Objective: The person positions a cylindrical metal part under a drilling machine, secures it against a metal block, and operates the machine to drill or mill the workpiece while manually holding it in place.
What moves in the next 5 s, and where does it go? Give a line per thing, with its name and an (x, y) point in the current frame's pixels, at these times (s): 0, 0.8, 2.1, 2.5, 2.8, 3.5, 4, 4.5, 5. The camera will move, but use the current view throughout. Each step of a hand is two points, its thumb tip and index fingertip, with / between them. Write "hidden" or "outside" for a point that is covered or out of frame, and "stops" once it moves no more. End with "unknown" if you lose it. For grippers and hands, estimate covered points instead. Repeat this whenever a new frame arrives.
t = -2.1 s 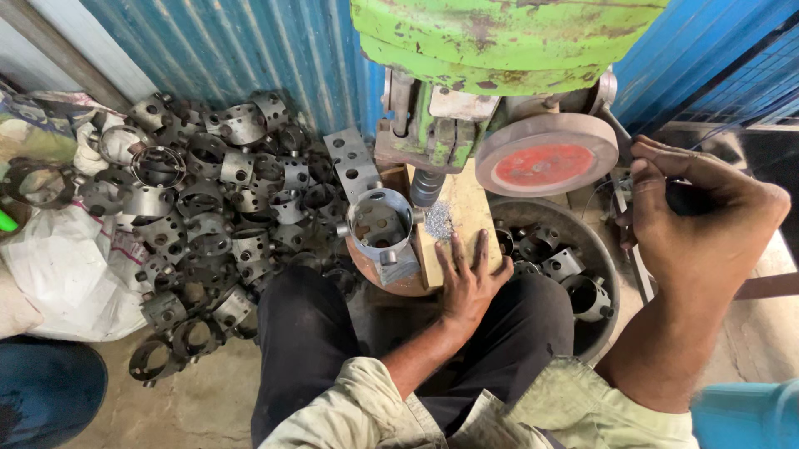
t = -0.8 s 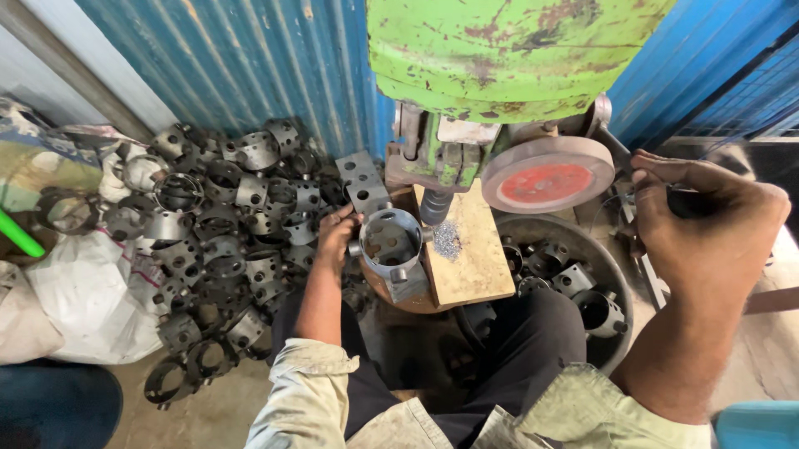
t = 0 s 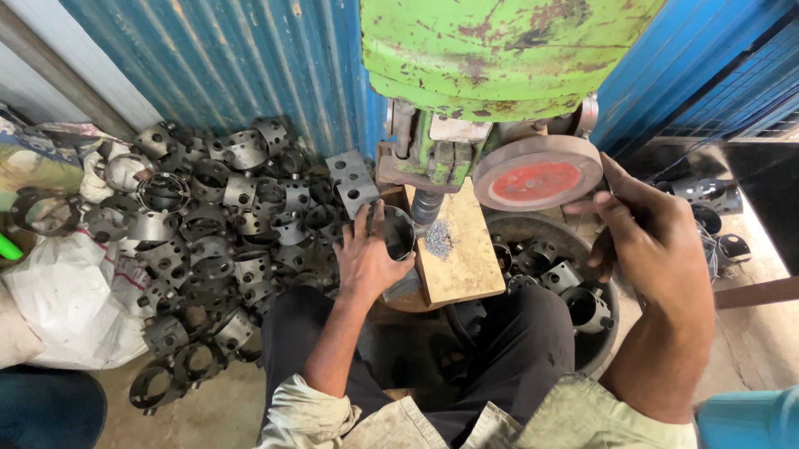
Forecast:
drill press feed lever with black knobs: (588, 131) (586, 127) (588, 126) (574, 118) (583, 125) (577, 122) (573, 125) (571, 124) (576, 116)
right hand: (606, 196)/(594, 156) (594, 193)/(571, 190) (567, 198)/(557, 202) (567, 175)/(547, 181) (570, 186)/(552, 194) (565, 188)/(563, 155) (544, 193)/(564, 141) (564, 186)/(567, 145) (563, 175)/(545, 168)

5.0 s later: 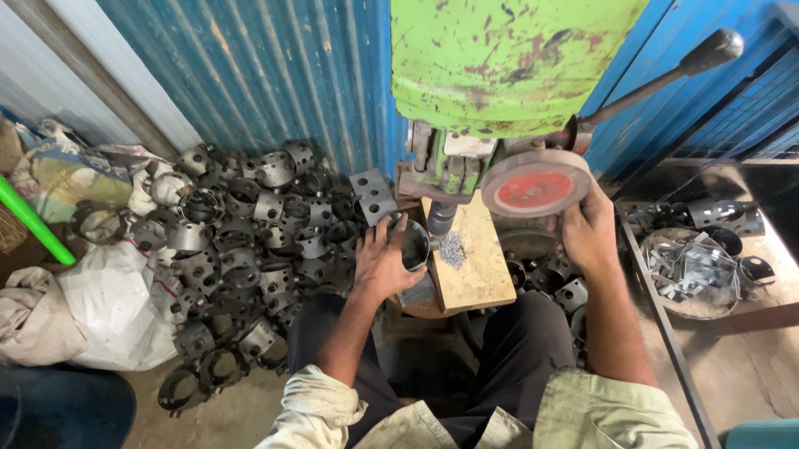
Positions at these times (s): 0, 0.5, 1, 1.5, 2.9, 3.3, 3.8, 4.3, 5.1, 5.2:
left hand: (420, 270)/(401, 214) (419, 272)/(400, 214) (420, 273)/(401, 214) (418, 272)/(402, 214) (419, 272)/(402, 215) (419, 271)/(400, 214) (429, 264)/(389, 203) stops
right hand: (568, 188)/(552, 182) (567, 192)/(553, 193) (571, 194)/(553, 196) (579, 199)/(558, 191) (567, 192)/(552, 197) (579, 210)/(562, 173) (583, 192)/(562, 170) (590, 197)/(560, 166) (575, 196)/(558, 199) (576, 196)/(557, 198)

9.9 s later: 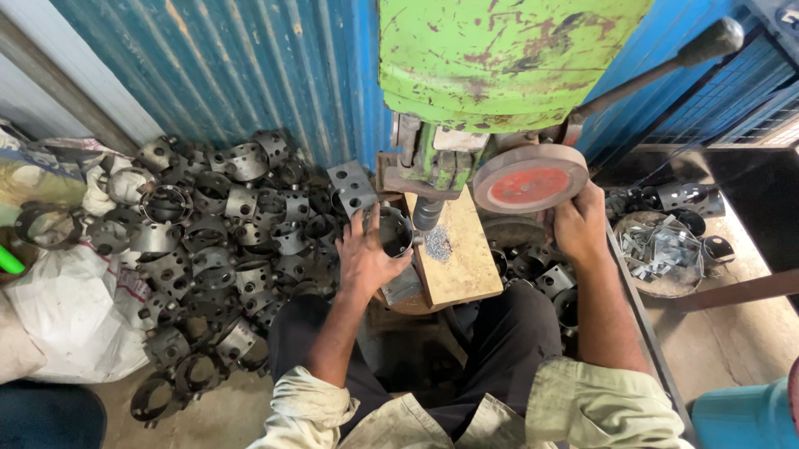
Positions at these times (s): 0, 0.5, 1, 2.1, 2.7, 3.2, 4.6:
right hand: (558, 185)/(540, 185) (573, 190)/(548, 178) (574, 190)/(549, 182) (594, 169)/(575, 168) (594, 167)/(577, 174) (591, 166)/(581, 164) (556, 186)/(553, 189)

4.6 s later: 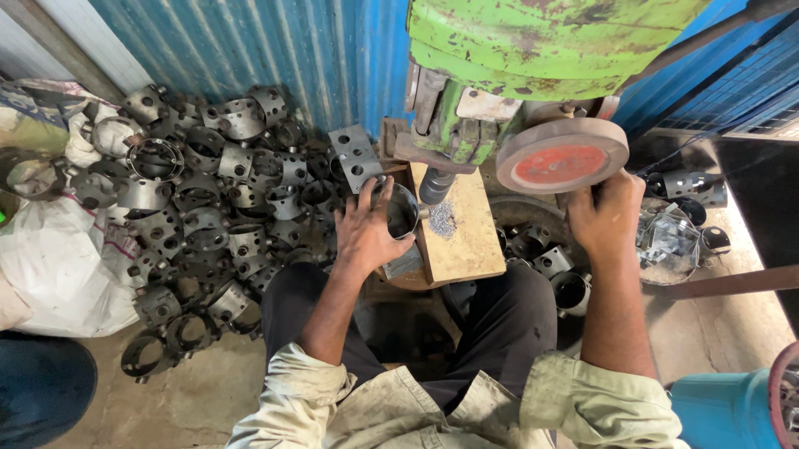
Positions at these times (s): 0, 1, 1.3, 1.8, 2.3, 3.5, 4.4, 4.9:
drill press feed lever with black knobs: (608, 109) (607, 111) (603, 113) (602, 112) (600, 110) (588, 103) stops
right hand: (577, 170)/(572, 173) (579, 174)/(586, 166) (577, 176)/(573, 172) (580, 180)/(580, 154) (575, 180)/(581, 146) (571, 174)/(586, 131) (568, 169)/(568, 142) (566, 167)/(563, 144)

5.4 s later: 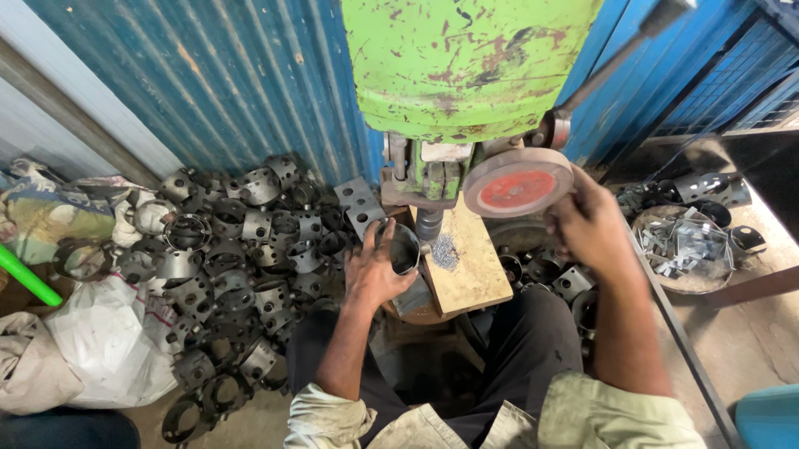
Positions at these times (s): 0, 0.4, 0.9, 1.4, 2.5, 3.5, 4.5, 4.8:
right hand: (553, 190)/(545, 161) (568, 152)/(567, 129) (554, 178)/(566, 119) (546, 179)/(573, 117) (552, 186)/(545, 151) (544, 184)/(536, 168) (538, 181)/(529, 170) (536, 182)/(527, 167)

